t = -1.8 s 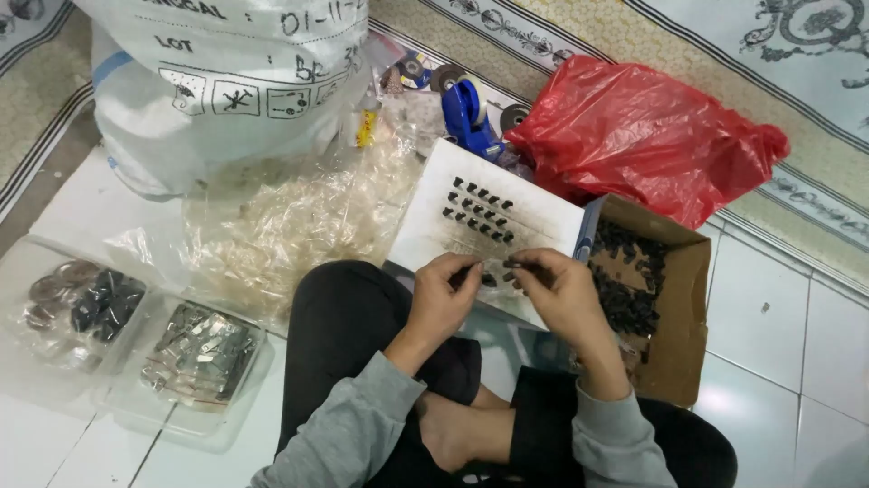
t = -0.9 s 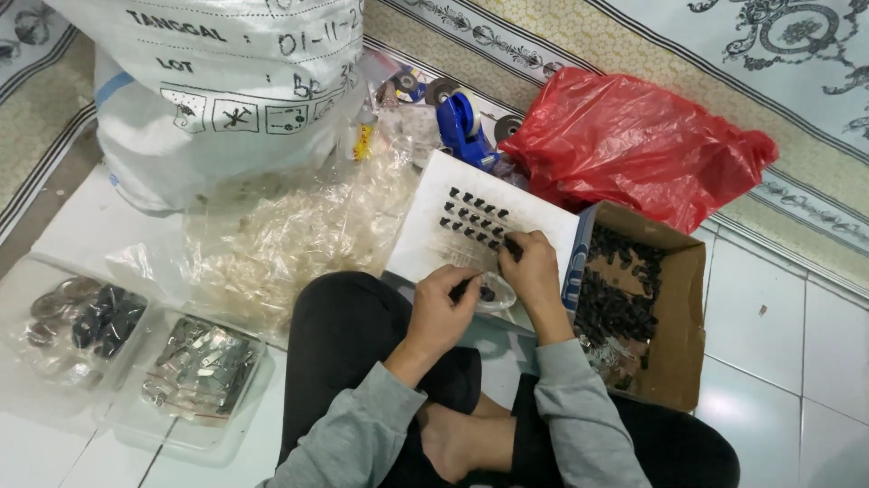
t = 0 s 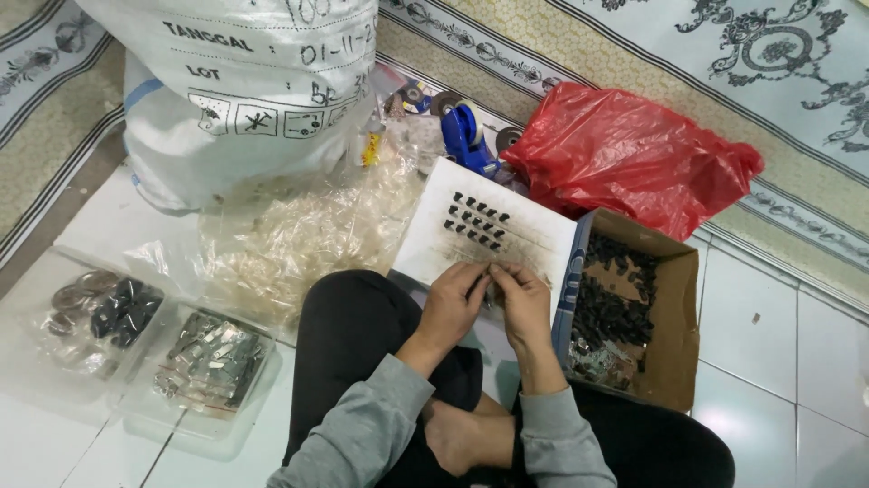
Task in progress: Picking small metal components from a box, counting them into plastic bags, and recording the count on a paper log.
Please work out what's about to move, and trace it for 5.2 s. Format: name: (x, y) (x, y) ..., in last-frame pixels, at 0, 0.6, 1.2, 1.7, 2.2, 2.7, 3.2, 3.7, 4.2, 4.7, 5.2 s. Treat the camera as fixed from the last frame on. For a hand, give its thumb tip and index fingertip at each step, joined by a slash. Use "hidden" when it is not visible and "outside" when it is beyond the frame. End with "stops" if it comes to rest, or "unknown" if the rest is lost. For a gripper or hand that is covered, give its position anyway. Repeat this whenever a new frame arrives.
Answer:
right hand: (491, 266)/(493, 265) (501, 263)/(501, 263) (505, 268)/(502, 267) (503, 272)/(501, 273) (504, 274)/(502, 275) (502, 274)/(503, 270) (501, 278)/(497, 271) (511, 273)/(513, 263) (498, 301)/(508, 278) (510, 263)/(523, 233) (500, 239)/(502, 229)

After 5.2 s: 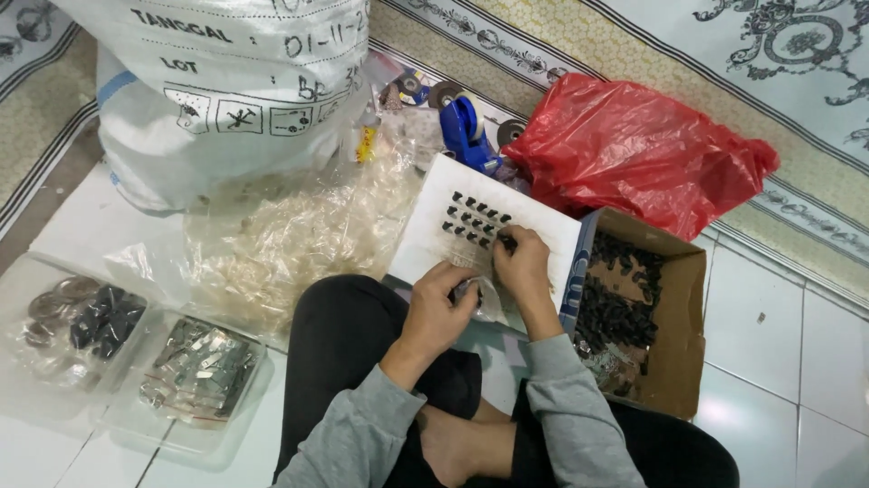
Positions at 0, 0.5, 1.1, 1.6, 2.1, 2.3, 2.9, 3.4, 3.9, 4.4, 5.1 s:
left hand: (475, 284)/(480, 275) (476, 281)/(478, 276) (468, 271)/(475, 265) stops
right hand: (498, 243)/(500, 232) (508, 227)/(506, 212) (477, 294)/(470, 277) (490, 262)/(508, 231) (488, 234)/(490, 226) (499, 228)/(502, 219) (503, 222)/(503, 210) (491, 226)/(489, 205) (493, 232)/(492, 216) (490, 292)/(486, 269) (488, 253)/(504, 233)

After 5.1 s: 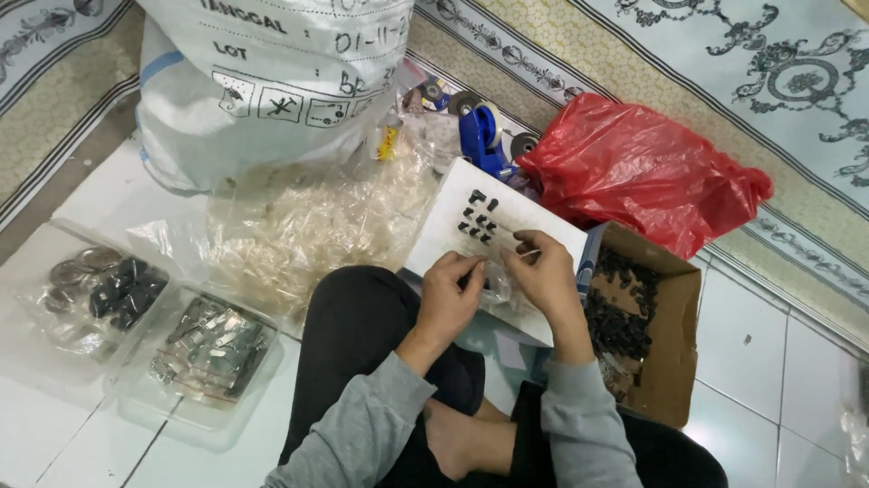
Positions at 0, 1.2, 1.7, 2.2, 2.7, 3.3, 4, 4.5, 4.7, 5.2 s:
small clear plastic bag: (497, 283) (496, 280) (490, 281) (494, 279) (492, 279) (489, 272) (533, 283) (518, 281) (517, 282) (505, 296)
left hand: (480, 265)/(487, 260) (481, 260)/(487, 256) (485, 263)/(490, 258) (478, 261)/(483, 256) (478, 259)/(485, 256) (471, 255)/(477, 249) (522, 271)/(528, 268) (506, 280)/(509, 271) (513, 290)/(511, 276) (494, 290)/(493, 285)
right hand: (503, 252)/(517, 236) (505, 218)/(501, 211) (494, 283)/(491, 277) (493, 250)/(509, 219) (483, 224)/(487, 215) (504, 211)/(504, 201) (530, 287)/(541, 261) (533, 286)/(529, 260) (530, 282)/(525, 260) (471, 233)/(505, 195)

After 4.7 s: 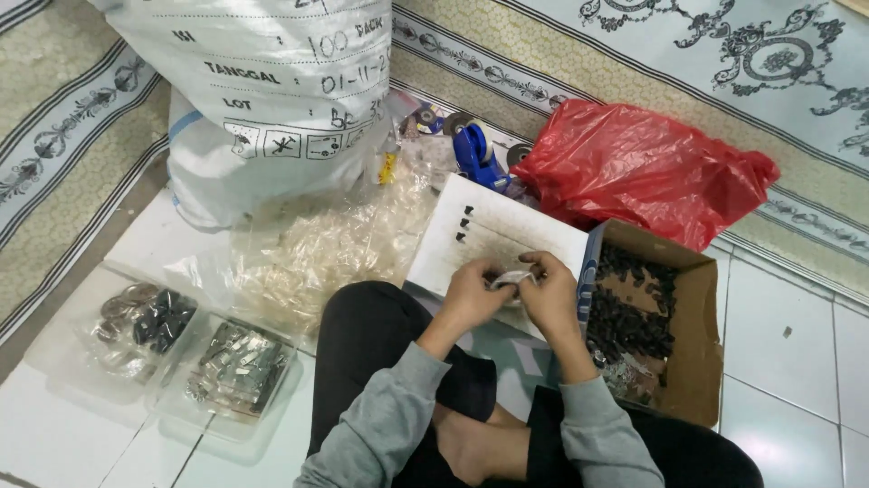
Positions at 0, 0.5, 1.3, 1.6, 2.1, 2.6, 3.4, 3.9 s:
small clear plastic bag: (512, 279) (501, 293) (493, 280) (487, 282) (495, 281) (515, 297) (537, 307) (536, 317)
bunch of small black metal clips: (464, 222) (464, 222) (506, 270) (495, 284) hidden hidden hidden hidden
left hand: (507, 286)/(505, 274) (489, 289)/(488, 283) (487, 272)/(489, 269) (484, 274)/(486, 271) (487, 278)/(489, 268) (515, 300)/(511, 279) (548, 285)/(537, 271) (546, 280)/(551, 267)
right hand: (525, 279)/(518, 258) (462, 236)/(494, 199) (503, 274)/(498, 261) (496, 294)/(492, 287) (497, 289)/(505, 273) (512, 291)/(511, 286) (560, 298)/(554, 291) (551, 285)/(559, 281)

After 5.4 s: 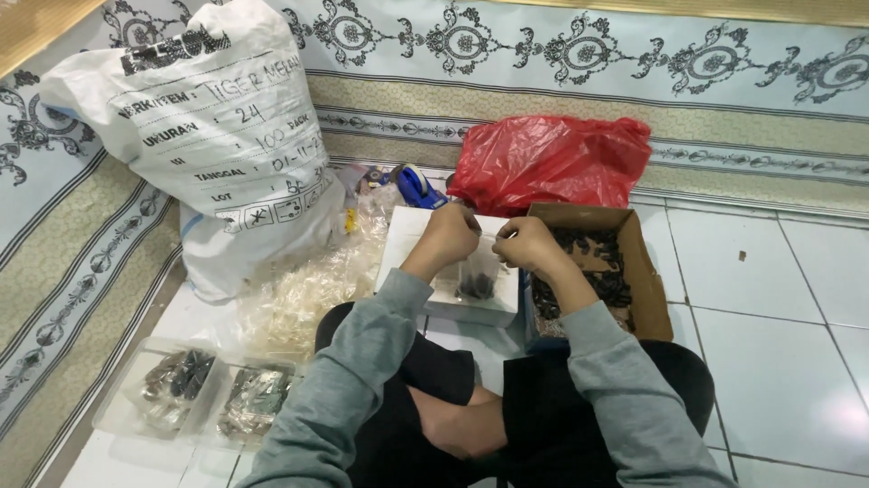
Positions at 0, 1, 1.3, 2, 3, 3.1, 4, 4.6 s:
small clear plastic bag: (478, 271) (479, 262) (478, 265) (480, 252) (460, 264) (463, 268) (468, 266) (464, 259)
left hand: (470, 236)/(480, 228) (461, 223)/(470, 219) (465, 232)/(473, 231) (467, 209)/(469, 205) (464, 282)/(462, 273) (454, 233)/(448, 225) (463, 240)/(467, 230) (466, 247)/(460, 221)
right hand: (495, 246)/(496, 240) (496, 236)/(494, 233) (497, 242)/(496, 235) (502, 211)/(497, 208) (483, 316)/(476, 317) (480, 317)/(474, 316) (486, 303)/(480, 296) (484, 297)/(483, 295)

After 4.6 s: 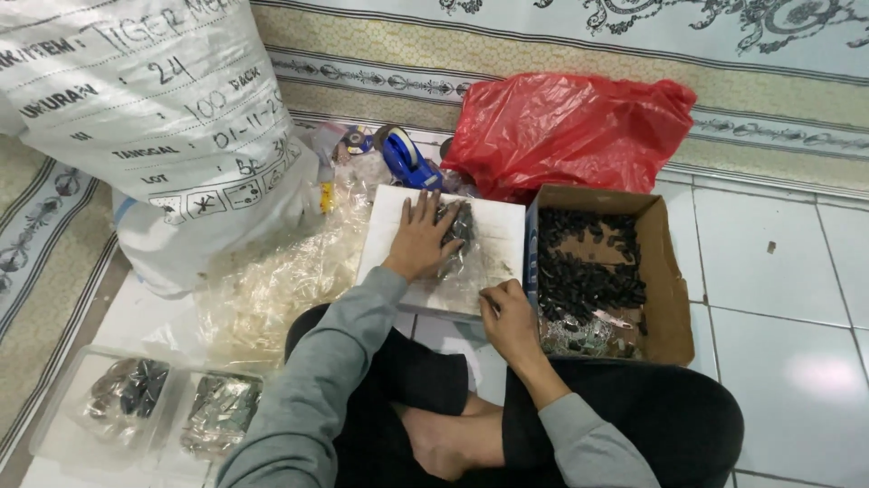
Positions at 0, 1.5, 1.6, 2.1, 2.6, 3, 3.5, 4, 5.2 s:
left hand: (464, 240)/(458, 204) (454, 314)/(460, 303) (454, 317)/(460, 305) (450, 316)/(456, 308) (447, 287)/(452, 288) (449, 291)/(452, 284) (456, 273)/(458, 271) (461, 262)/(462, 236) (473, 264)/(469, 228)
right hand: (483, 299)/(482, 296) (487, 313)/(483, 305) (490, 313)/(481, 306) (485, 315)/(475, 307) (486, 285)/(483, 290) (470, 317)/(476, 295) (487, 265)/(482, 268) (485, 264)/(489, 268) (482, 261)/(488, 266)

